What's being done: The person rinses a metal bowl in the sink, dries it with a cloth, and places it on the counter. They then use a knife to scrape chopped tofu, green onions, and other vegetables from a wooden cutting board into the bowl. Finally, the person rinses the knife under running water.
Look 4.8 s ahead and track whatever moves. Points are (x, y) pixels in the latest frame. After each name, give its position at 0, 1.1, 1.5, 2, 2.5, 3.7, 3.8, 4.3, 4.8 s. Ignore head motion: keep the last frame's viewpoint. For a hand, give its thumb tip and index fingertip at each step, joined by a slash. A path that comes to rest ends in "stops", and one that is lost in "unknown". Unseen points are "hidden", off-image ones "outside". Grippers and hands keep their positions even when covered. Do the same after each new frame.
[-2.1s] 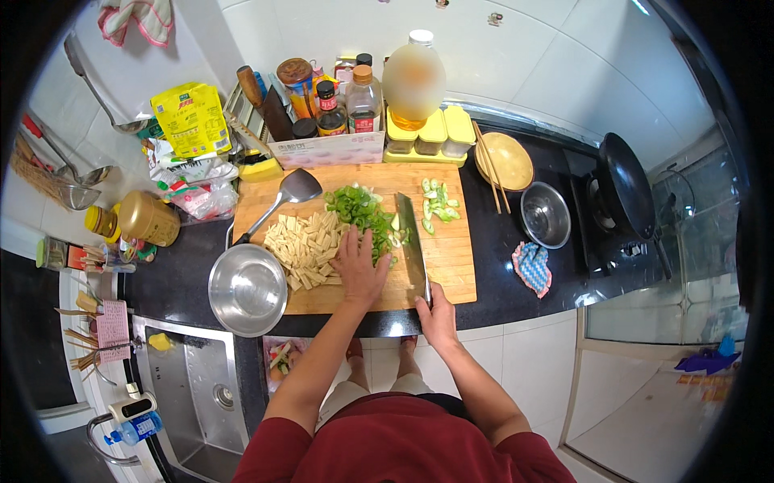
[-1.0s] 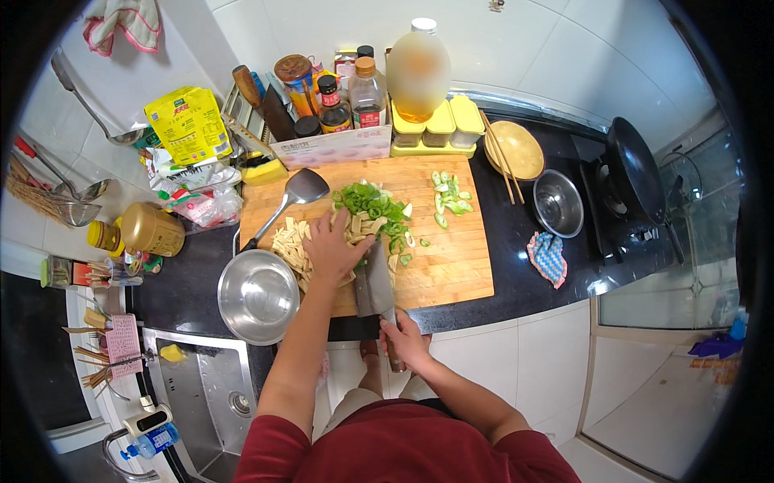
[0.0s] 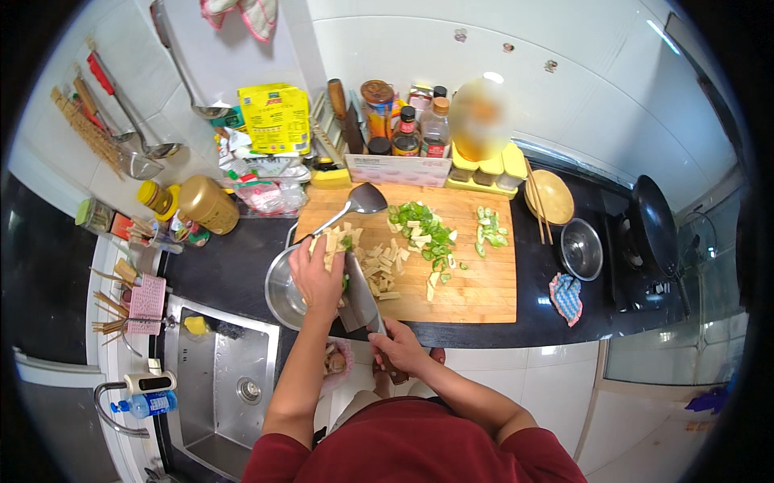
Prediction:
steel cleaver with wooden handle: (360, 302) (438, 311) (417, 301) (397, 291) (397, 301) (401, 276) (423, 279) (439, 283) (452, 298)
pile of pale tofu strips: (334, 251) (291, 287) stops
left hand: (339, 255)/(324, 237) (389, 310)/(364, 284) (383, 282)/(344, 261) (377, 259)/(347, 243) (393, 263)/(376, 246) (357, 253)/(338, 238) (362, 237)/(335, 225) (351, 227)/(323, 226) (377, 226)/(355, 210)
right hand: (372, 336)/(369, 331) (441, 353)/(440, 348) (422, 340)/(421, 337) (401, 328)/(401, 328) (393, 321)/(394, 321) (413, 320)/(412, 317) (430, 322)/(431, 321) (447, 328)/(447, 325) (461, 342)/(460, 339)

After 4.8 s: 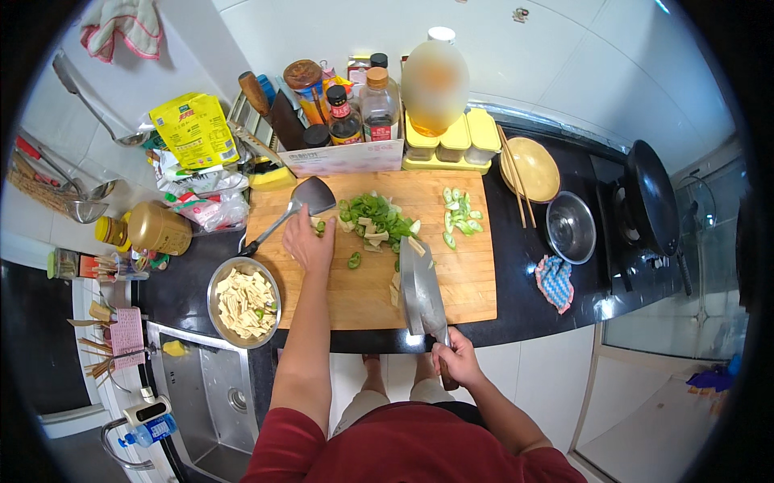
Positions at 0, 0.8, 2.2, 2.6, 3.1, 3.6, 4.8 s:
steel cleaver with wooden handle: (422, 296) (434, 304) (278, 322) (345, 285) (338, 279) (398, 272) (403, 241)
pile of chopped green peppers: (377, 219) (377, 219) (377, 219) (377, 219) (377, 219) (377, 219) (387, 240)
left hand: (332, 222)/(306, 208) (364, 257)/(335, 225) (252, 279)/(236, 270) (251, 282)/(237, 273) (289, 300)/(280, 290) (341, 286)/(325, 261) (375, 229)/(366, 209)
right hand: (435, 345)/(434, 341) (435, 351)/(433, 346) (302, 354)/(301, 350) (365, 335)/(364, 331) (360, 318)/(360, 314) (413, 321)/(412, 315) (434, 283)/(435, 269)

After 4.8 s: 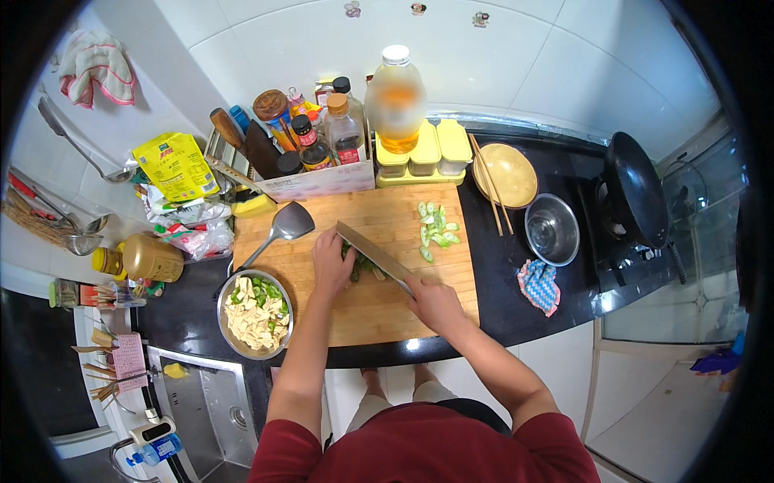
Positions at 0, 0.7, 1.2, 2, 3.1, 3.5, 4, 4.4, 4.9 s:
steel cleaver with wooden handle: (380, 258) (388, 293) (356, 301) (345, 294) (368, 309) (357, 313) (290, 332) (307, 342) (299, 314)
pile of chopped green peppers: (363, 260) (362, 266) (326, 270) (256, 292) (252, 303) stops
left hand: (353, 249)/(343, 229) (383, 276)/(357, 248) (344, 271)/(329, 256) (283, 294)/(261, 280) (335, 288)/(334, 263) (329, 288)/(327, 271) (242, 305)/(233, 301) (289, 319)/(259, 291) (241, 331)/(235, 323)
right hand: (413, 297)/(413, 283) (397, 334)/(395, 329) (365, 343)/(362, 335) (368, 341)/(365, 335) (386, 349)/(384, 345) (375, 355)/(372, 350) (324, 372)/(320, 365) (327, 367)/(326, 362) (347, 348)/(339, 331)

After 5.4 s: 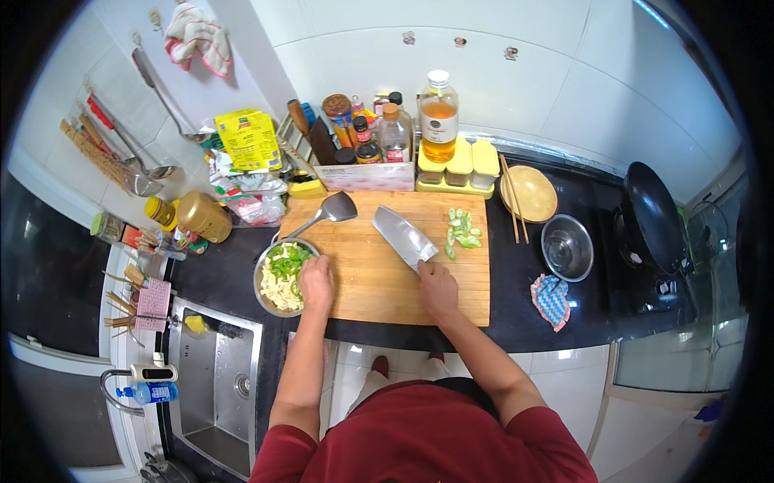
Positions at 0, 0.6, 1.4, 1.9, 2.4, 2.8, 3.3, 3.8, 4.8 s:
steel cleaver with wooden handle: (408, 242) (417, 243) (417, 243) (416, 240) (386, 261) (350, 254) (412, 267) (360, 285) (440, 293)
large stainless steel bowl: (289, 277) (289, 277) (289, 277) (293, 278) (289, 284) (252, 282) (250, 280) (243, 291) (291, 268)
pile of pale tofu strips: (281, 289) (281, 289) (281, 289) (278, 290) (274, 294) (240, 295) (239, 292) (234, 305) (279, 281)
pile of chopped green peppers: (289, 262) (289, 262) (289, 262) (300, 267) (298, 274) (259, 271) (256, 270) (248, 280) (298, 257)
left hand: (325, 265)/(325, 263) (289, 276)/(287, 276) (281, 280)/(278, 279) (273, 299)/(259, 289) (274, 309)/(273, 303) (242, 315)/(240, 307) (240, 312)/(237, 305) (235, 324)/(233, 317) (277, 298)/(276, 290)
right hand: (426, 281)/(423, 264) (378, 243)/(377, 242) (314, 342)/(313, 336) (417, 277)/(418, 265) (403, 287)/(401, 277) (368, 272)/(368, 268) (416, 294)/(414, 297) (367, 303)/(368, 309) (442, 317)/(440, 323)

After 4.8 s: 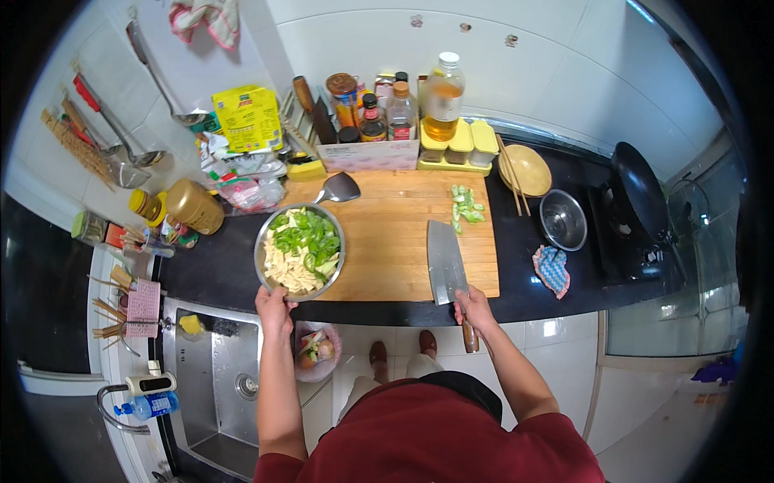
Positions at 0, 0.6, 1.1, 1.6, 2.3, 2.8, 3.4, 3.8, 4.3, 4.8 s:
steel cleaver with wooden handle: (447, 268) (360, 289) (312, 299) (224, 359) (205, 418) (201, 423) (198, 425) (192, 433) (204, 422) (199, 410)
large stainless steel bowl: (300, 251) (400, 218) (396, 222) stops
pile of pale tofu strips: (288, 266) (388, 224) (383, 231) stops
pile of chopped green peppers: (308, 238) (415, 211) (408, 213) stops
left hand: (283, 286)/(281, 277) (377, 237)/(377, 229) (276, 287)/(273, 283) (217, 387)/(213, 386) (246, 412)/(248, 413) (241, 421)/(242, 423) (222, 427)/(226, 417) (224, 445)/(223, 431) (251, 432)/(252, 431) (236, 414)/(237, 414)
right hand: (453, 292)/(451, 297) (371, 310)/(375, 320) (333, 315)/(336, 322) (254, 357)/(261, 352) (220, 391)/(224, 384) (179, 359)/(169, 352) (179, 364)/(172, 352) (177, 359)/(175, 348) (147, 361)/(150, 352) (223, 396)/(233, 389)

